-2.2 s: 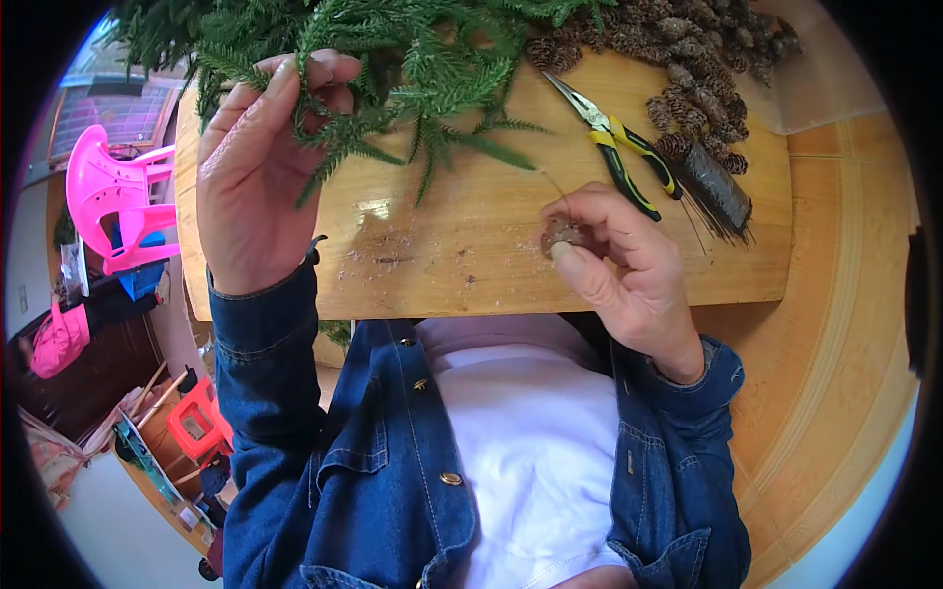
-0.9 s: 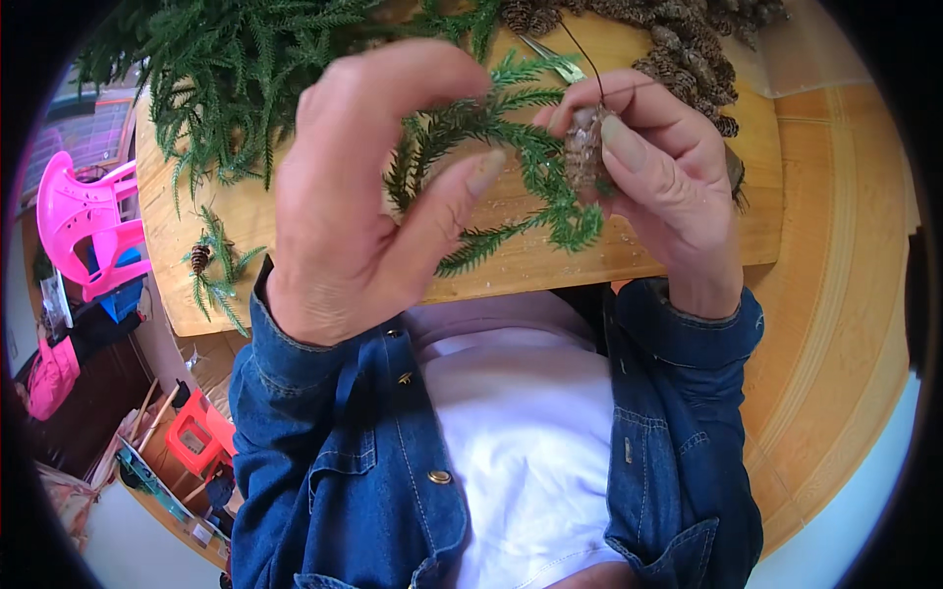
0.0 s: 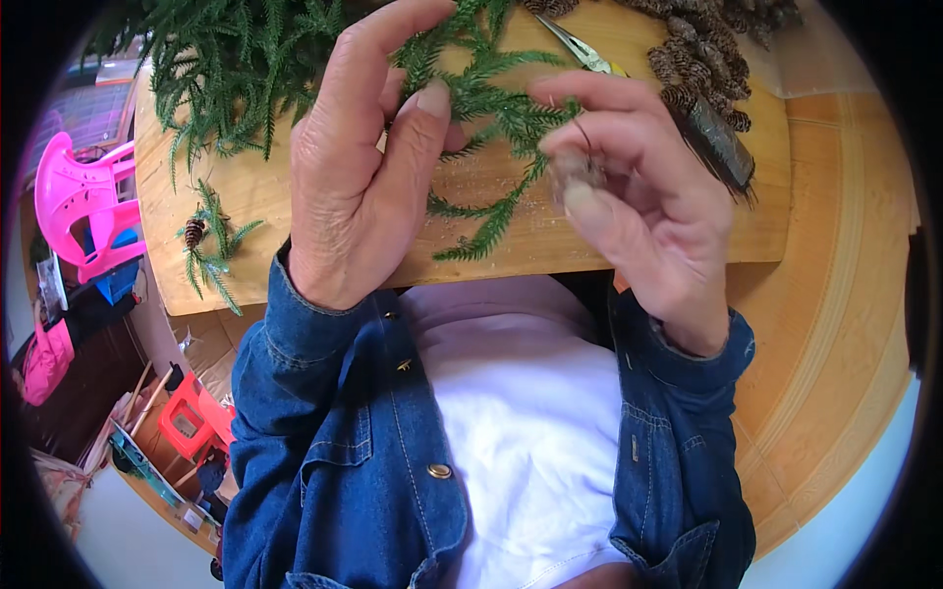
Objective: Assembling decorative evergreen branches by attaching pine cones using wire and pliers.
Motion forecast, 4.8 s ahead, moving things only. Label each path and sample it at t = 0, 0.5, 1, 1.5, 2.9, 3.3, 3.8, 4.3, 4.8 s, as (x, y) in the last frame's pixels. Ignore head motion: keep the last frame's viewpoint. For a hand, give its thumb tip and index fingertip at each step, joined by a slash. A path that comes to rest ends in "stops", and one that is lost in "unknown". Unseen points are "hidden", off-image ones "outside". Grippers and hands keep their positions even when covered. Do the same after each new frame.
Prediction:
wired pine cone: (576, 174) (640, 125) (692, 146) (718, 157) (698, 139) (713, 177) (663, 194) (705, 136) (666, 185)
evergreen sprig: (494, 140) (550, 143) (590, 163) (636, 196) (625, 162) (619, 162) (600, 164) (627, 164) (622, 123)
left hand: (439, 91)/(423, 7) (496, 102)/(506, 37) (546, 146)/(557, 99) (596, 198)/(579, 168) (597, 134)/(596, 103) (591, 114)/(589, 96) (570, 112)/(572, 85) (600, 122)/(598, 109) (584, 94)/(587, 83)
right hand: (578, 195)/(558, 133) (675, 118)/(618, 91) (734, 147)/(677, 118) (752, 161)/(710, 130) (733, 137)/(677, 110) (733, 176)/(701, 136) (687, 210)/(646, 178) (717, 131)/(669, 117) (654, 204)/(667, 178)

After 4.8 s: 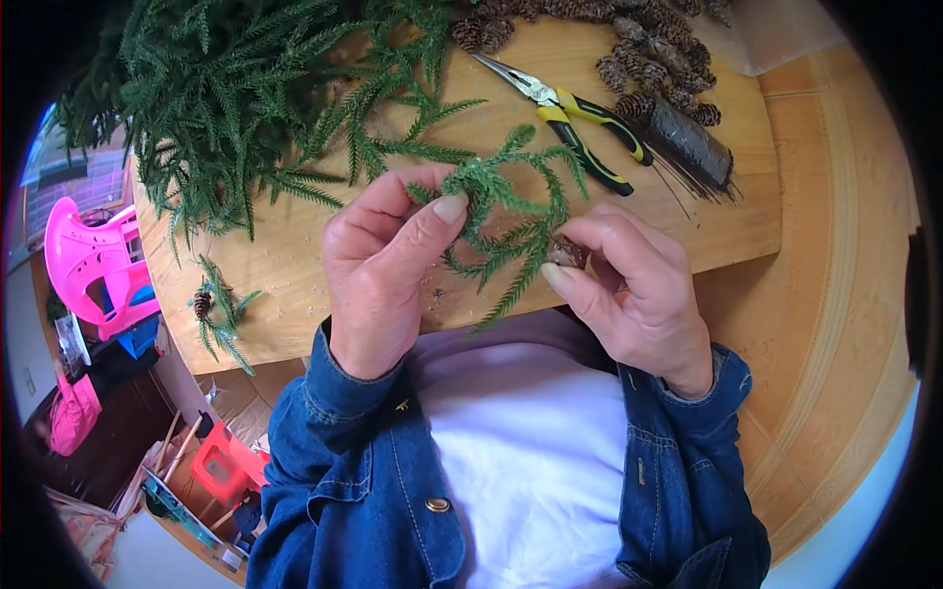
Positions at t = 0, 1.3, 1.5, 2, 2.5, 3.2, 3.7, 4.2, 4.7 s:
wired pine cone: (567, 255) (487, 269) (474, 273) (566, 277) (474, 310) (400, 312) (397, 298) (390, 287) hidden
evergreen sprig: (504, 206) (448, 273) (441, 286) (468, 269) (437, 282) (404, 296) (407, 277) (404, 268) (423, 255)
left hand: (451, 195)/(462, 174) (434, 250)/(429, 216) (443, 255)/(434, 209) (430, 241)/(422, 193) (391, 276)/(382, 216) (380, 298)/(339, 261) (377, 282)/(343, 253) (377, 283)/(365, 262) (395, 265)/(395, 235)
right hand: (557, 276)/(567, 248) (484, 278)/(475, 245) (479, 282)/(470, 251) (560, 282)/(550, 243) (465, 329)/(479, 303) (407, 325)/(430, 311) (410, 296)/(412, 229) (408, 283)/(398, 242) (429, 277)/(415, 242)

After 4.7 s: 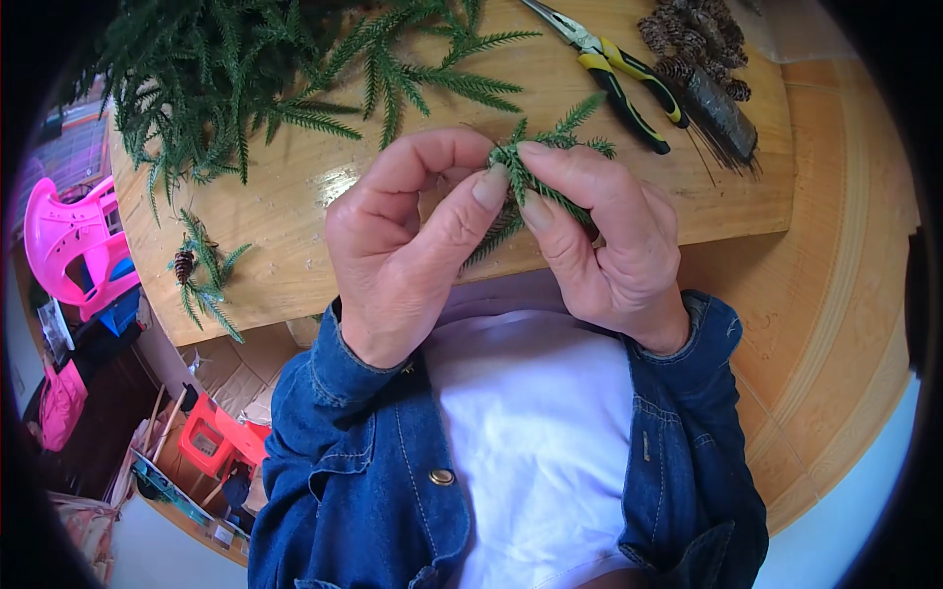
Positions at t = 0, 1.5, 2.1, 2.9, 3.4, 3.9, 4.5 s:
wired pine cone: hidden (508, 259) (516, 258) (521, 263) (494, 330) (548, 291) (574, 243)
evergreen sprig: (530, 171) (525, 237) (528, 234) (543, 242) (527, 316) (573, 266) (594, 220)
left hand: (492, 180)/(487, 144) (510, 189)/(517, 183) (508, 226)/(497, 205) (511, 215)/(518, 196) (499, 297)/(495, 265) (555, 227)/(559, 218) (567, 218)/(553, 186)
right hand: (530, 202)/(527, 151) (535, 207)/(550, 189) (537, 202)/(558, 178) (601, 203)/(598, 150) (556, 292)/(568, 277) (613, 229)/(614, 184) (632, 224)/(649, 217)

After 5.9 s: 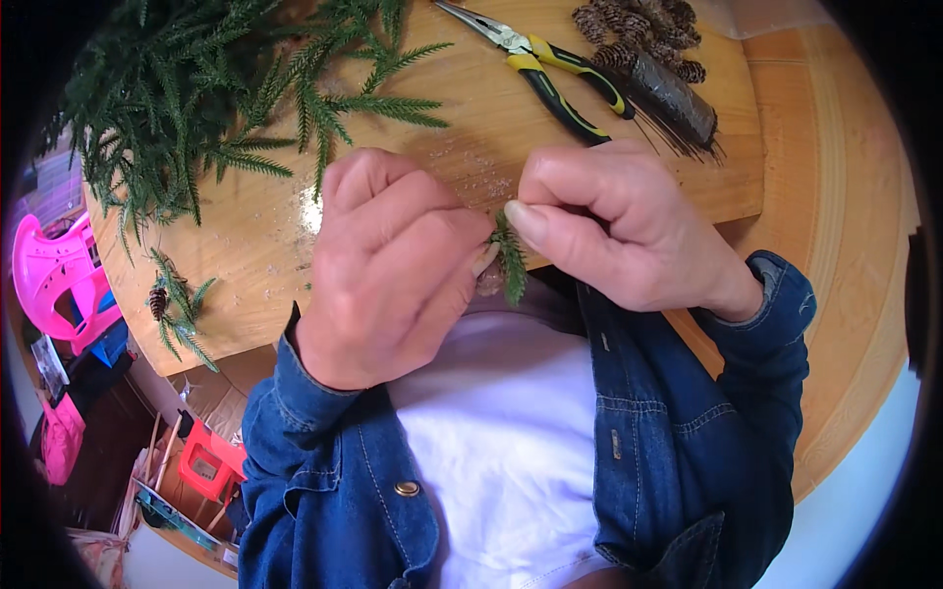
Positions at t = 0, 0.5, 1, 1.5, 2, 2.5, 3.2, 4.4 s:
wired pine cone: (491, 277) (433, 221) (390, 209) (354, 241) (397, 254) (386, 226) (389, 232) (383, 254)
evergreen sprig: (507, 256) (444, 189) (394, 179) (361, 210) (404, 224) (393, 205) (392, 208) (404, 247)
yellow and black needle-nose pliers: (528, 53) (528, 53) (528, 53) (495, 67) (557, 98) (566, 202) (544, 202) (553, 209)
left hand: (474, 263)/(478, 230) (412, 209)/(407, 178) (358, 178)/(352, 139) (324, 200)/(324, 169) (358, 210)/(363, 185) (353, 189)/(357, 172) (355, 194)/(358, 173) (351, 190)/(368, 185)
right hand: (517, 228)/(553, 232) (581, 144)/(612, 166) (573, 121)/(601, 80) (528, 139)/(541, 89) (608, 144)/(599, 121) (569, 285)/(561, 236) (551, 292)/(546, 250) (554, 273)/(536, 236)

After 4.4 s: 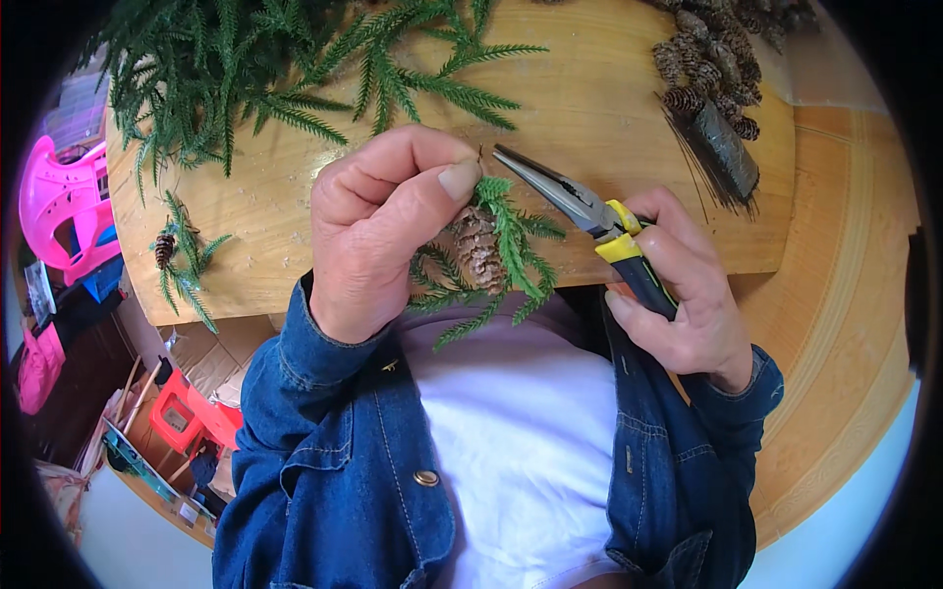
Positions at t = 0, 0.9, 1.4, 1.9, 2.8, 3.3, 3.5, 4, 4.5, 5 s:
wired pine cone: (479, 249) (490, 246) (509, 256) (531, 245) (535, 240) (519, 259) (429, 311) (154, 295) hidden hidden
evergreen sprig: (504, 247) (512, 247) (526, 240) (537, 227) (543, 219) (518, 233) (424, 282) (176, 290) (166, 331) hidden
yellow and black needle-nose pliers: (617, 233) (598, 232) (628, 233) (623, 246) (615, 235) (616, 248) (610, 267) (584, 273) (632, 203) (629, 187)
small evergreen sprig with pine cone attached: (180, 256) (180, 256) (180, 256) (180, 256) (180, 256) (180, 256) (180, 256) (180, 256) (178, 294) hidden
left hand: (457, 173)/(475, 172) (478, 179)/(489, 178) (482, 210)/(484, 152) (514, 223)/(493, 122) (520, 211)/(501, 116) (486, 222)/(464, 116) (377, 280)/(341, 163) (131, 313)/(111, 278) (141, 347)/(129, 319) (160, 392)/(146, 370)
right hand: (624, 298)/(619, 260) (628, 267)/(623, 253) (661, 329)/(630, 277) (679, 344)/(628, 289) (646, 309)/(629, 273) (648, 350)/(626, 292) (620, 381)/(612, 322) (575, 390)/(587, 348) (618, 293)/(648, 278) (627, 267)/(653, 251)

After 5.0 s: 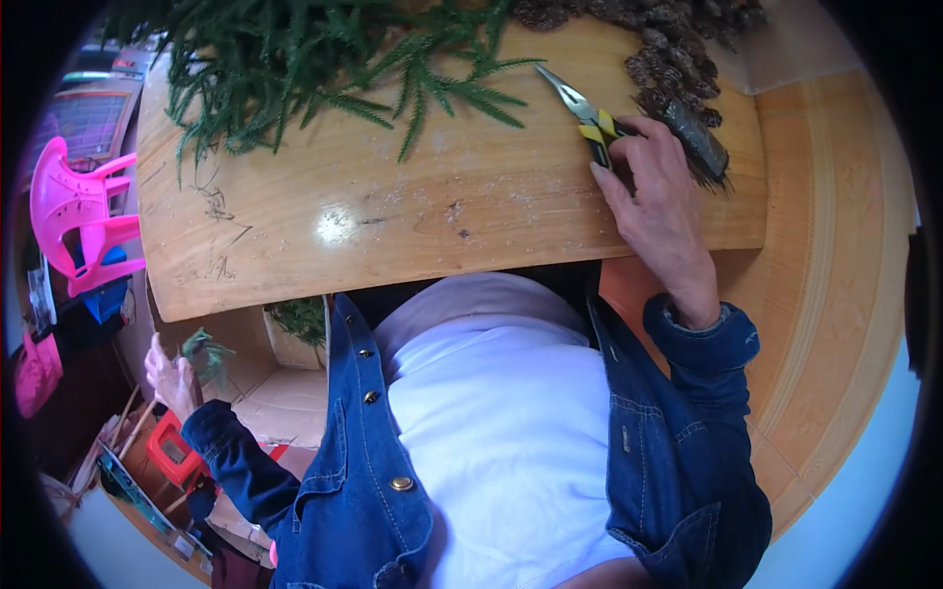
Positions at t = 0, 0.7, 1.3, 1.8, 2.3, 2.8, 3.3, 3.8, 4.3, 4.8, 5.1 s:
thin brown wire: hidden hidden hidden (715, 95) (703, 73) (704, 68) (699, 69) (708, 83) (711, 88) (583, 110) (494, 96)
brown pine cone: (548, 15) (548, 15) (548, 15) (548, 15) (548, 15) (548, 15) (548, 15) (562, 27) (560, 78) (510, 154) (496, 162)
left hand: (172, 361)/(160, 338) (401, 158)/(429, 116) (656, 132)/(669, 117) (713, 94)/(698, 95) (699, 44)/(695, 60) (679, 29)/(679, 48) outside (641, 24)/(623, 10) (666, 63)/(653, 43) (561, 114)/(547, 73) (481, 127)/(474, 92)
right hand: (605, 171)/(619, 155) (700, 135)/(705, 132) (725, 133)/(726, 126) (723, 130)/(731, 119) (715, 107)/(727, 104) (721, 86)/(729, 81) (717, 97)/(722, 96) (726, 111)/(728, 111) (729, 118)/(728, 114) (600, 125)/(604, 111) (527, 121)/(528, 111)

